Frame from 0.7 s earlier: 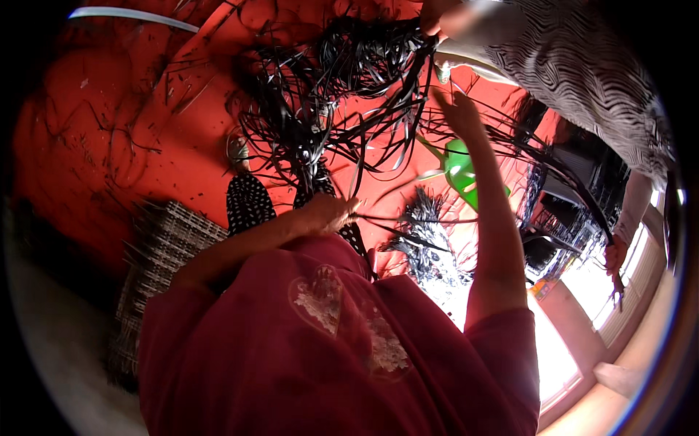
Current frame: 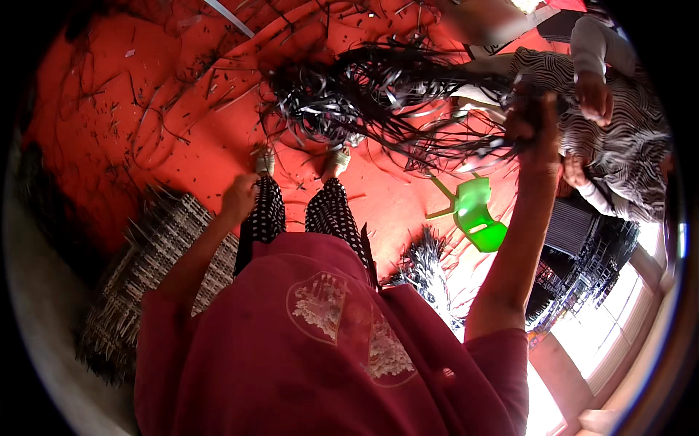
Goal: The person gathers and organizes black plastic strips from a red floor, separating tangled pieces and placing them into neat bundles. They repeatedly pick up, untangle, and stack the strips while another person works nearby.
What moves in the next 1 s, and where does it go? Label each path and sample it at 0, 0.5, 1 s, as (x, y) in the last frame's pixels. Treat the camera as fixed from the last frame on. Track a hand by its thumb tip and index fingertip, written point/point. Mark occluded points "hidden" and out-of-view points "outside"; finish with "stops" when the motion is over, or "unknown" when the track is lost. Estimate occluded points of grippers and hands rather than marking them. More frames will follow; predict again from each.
tangled bundle of black plastic strips: (377, 96) (448, 127) (478, 168)
left hand: (261, 192)/(262, 179) (424, 106)/(429, 88) (424, 156)/(439, 141)
right hand: (576, 110)/(555, 97) (599, 202)/(581, 190) (596, 242)/(585, 227)

